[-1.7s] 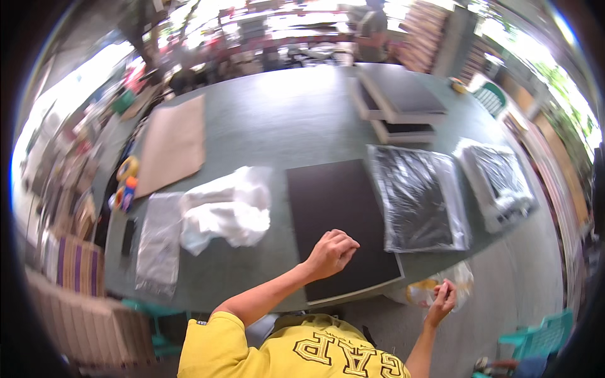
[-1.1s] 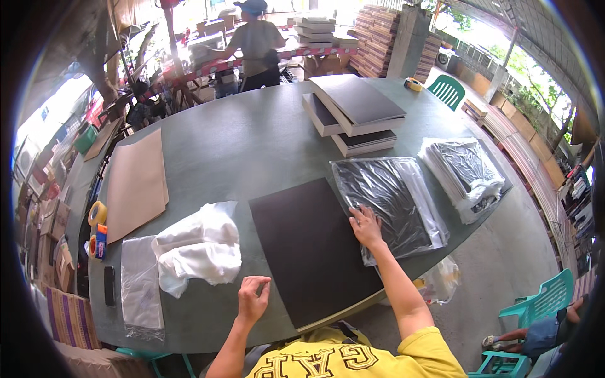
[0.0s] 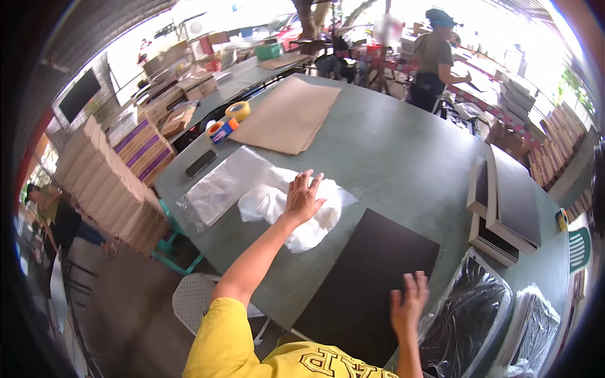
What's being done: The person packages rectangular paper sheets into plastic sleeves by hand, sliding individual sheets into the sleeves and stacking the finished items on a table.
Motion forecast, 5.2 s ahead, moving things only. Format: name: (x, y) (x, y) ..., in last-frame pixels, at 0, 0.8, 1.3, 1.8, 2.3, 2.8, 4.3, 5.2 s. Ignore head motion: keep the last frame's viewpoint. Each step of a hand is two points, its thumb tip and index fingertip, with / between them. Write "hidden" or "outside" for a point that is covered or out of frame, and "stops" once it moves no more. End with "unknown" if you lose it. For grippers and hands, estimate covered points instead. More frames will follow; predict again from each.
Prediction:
clear plastic sleeve: hidden (309, 201) (357, 283) (370, 292) (371, 298) (363, 292) (358, 282) (251, 323)
left hand: (321, 201)/(320, 179) (296, 193)/(297, 192) (376, 225)/(372, 228) (381, 225)/(377, 228) (386, 256)/(385, 249) (381, 304)/(376, 298) (366, 305)/(377, 294) (216, 288)/(227, 302)
right hand: (396, 296)/(409, 280) (367, 298)/(382, 280) (398, 302)/(387, 303) (401, 295)/(396, 287) (399, 292)/(392, 295) (401, 290)/(395, 291) (412, 301)/(408, 303) (282, 334)/(274, 330)

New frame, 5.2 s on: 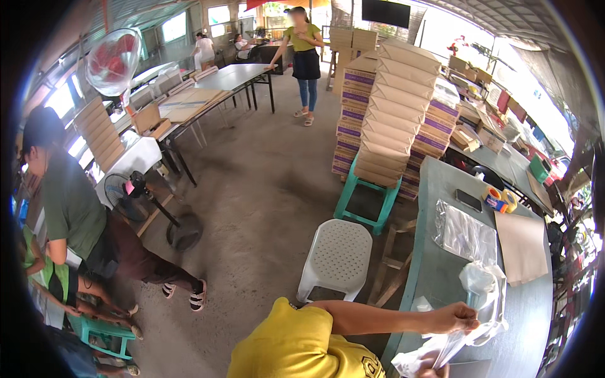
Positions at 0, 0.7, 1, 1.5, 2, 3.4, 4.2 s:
clear plastic sleeve: (437, 352) outside outside outside outside outside outside
left hand: (479, 325)/(463, 333) (419, 360)/(424, 359) (471, 358)/(475, 360) outside (465, 343)/(466, 338) (511, 357)/(513, 358) (437, 373)/(437, 370)
right hand: (424, 370)/(421, 363) outside outside outside outside unknown

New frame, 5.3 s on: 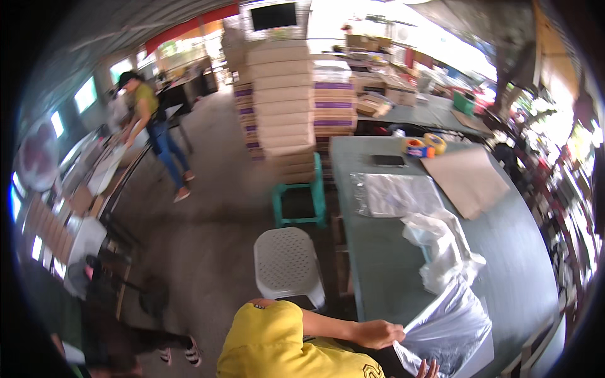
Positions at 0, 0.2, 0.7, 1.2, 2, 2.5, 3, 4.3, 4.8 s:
black sheet with white back: (442, 342) (438, 335) (400, 320) (368, 313) hidden hidden hidden outside outside
clear plastic sleeve: (446, 333) (440, 325) (402, 315) (374, 309) hidden hidden hidden outside outside
clear plastic sleeve: hidden hidden hidden hidden hidden hidden hidden (452, 270) (452, 286)
left hand: (392, 345)/(395, 342) (373, 342)/(377, 339) (341, 329)/(339, 327) (305, 324)/(302, 322) (220, 204)/(222, 200) (277, 276)/(279, 278) (293, 289)/(297, 286) (454, 270)/(456, 267) (451, 307)/(450, 305)
right hand: (416, 377)/(425, 364) (432, 372)/(443, 360) (392, 367)/(398, 358) (363, 340)/(370, 329) (357, 324)/(363, 313) (402, 356)/(414, 345) unknown

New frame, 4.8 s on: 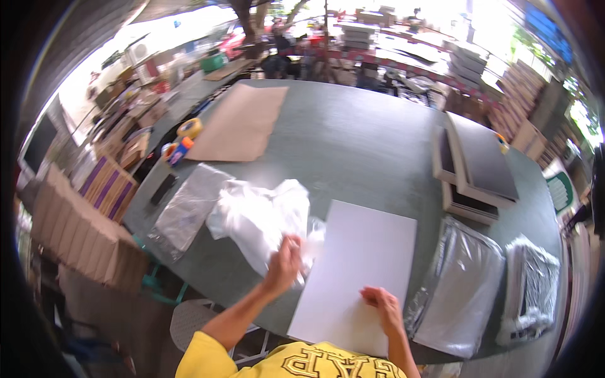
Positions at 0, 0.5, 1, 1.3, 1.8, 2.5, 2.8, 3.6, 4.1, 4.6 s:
clear plastic sleeve: (279, 236) (346, 268) (353, 265) (359, 262) (357, 255) (374, 239) (365, 243) (377, 305) (366, 325) (386, 290)
left hand: (300, 251)/(300, 248) (351, 295)/(345, 260) (346, 285)/(342, 266) (368, 305)/(361, 295) (375, 291)/(374, 286) (349, 221)/(336, 201) (401, 297)/(405, 264) (375, 242)/(383, 249) (348, 297)/(348, 300) (338, 323)/(335, 310)
right hand: (380, 289)/(365, 292) (373, 300)/(371, 295) (377, 301)/(375, 307) (379, 299)/(374, 303) (387, 288)/(379, 291) (399, 281)/(398, 284) (402, 283)/(411, 283) (406, 291)/(390, 286) (430, 310)/(427, 322) (382, 310)/(392, 299)

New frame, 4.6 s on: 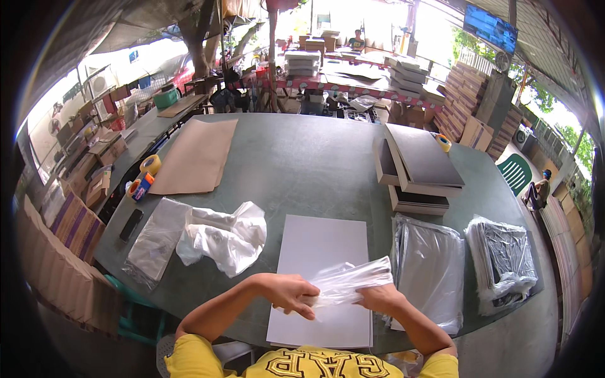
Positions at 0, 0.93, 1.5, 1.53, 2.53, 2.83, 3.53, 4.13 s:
clear plastic sleeve: (348, 283) (327, 269) (320, 255) (318, 255) (328, 229) (328, 228) (328, 227) (340, 226)
left hand: (310, 318)/(305, 309) (288, 290)/(291, 269) (263, 251)/(268, 246) (262, 255)/(266, 250) (283, 221)/(286, 213) (281, 221)/(287, 216) (279, 232)/(287, 237) (297, 248)/(297, 243)
right hand: (350, 304)/(357, 294) (351, 297)/(361, 287) (351, 298)/(358, 293) (351, 295)/(358, 289) (374, 231)/(365, 221) (373, 231)/(365, 222) (378, 237)/(370, 239) (392, 243)/(381, 241)

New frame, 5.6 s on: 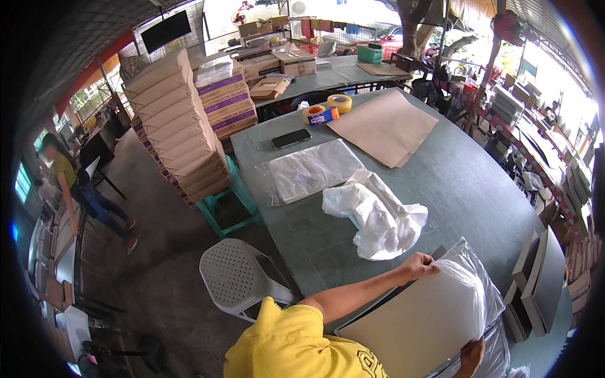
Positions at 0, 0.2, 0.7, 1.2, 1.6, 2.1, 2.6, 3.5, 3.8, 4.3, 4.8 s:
white paper sheet: (423, 321) (424, 321) (424, 321) (424, 321) (424, 321) (421, 321) (422, 323) (414, 342) (407, 351) (399, 360) (400, 370)
clear plastic sleeve: (471, 285) (471, 286) (471, 285) (471, 285) (472, 285) (468, 287) (467, 289) (426, 337) (420, 349) (408, 360) (407, 371)
left hand: (438, 270)/(434, 273) (438, 269)/(434, 273) (437, 267)/(433, 274) (437, 267)/(434, 274) (438, 266)/(434, 274) (432, 263)/(428, 266) (431, 269)/(433, 262) (346, 308)/(349, 312) (342, 318)/(350, 316) (366, 303)/(372, 302) (358, 311)/(361, 308)
right hand: (482, 337)/(477, 328) (481, 338)/(476, 330) (481, 338)/(476, 331) (476, 338)/(467, 341) (474, 339)/(467, 339) (468, 340)/(462, 339) (462, 340)/(460, 341) outside outside outside outside

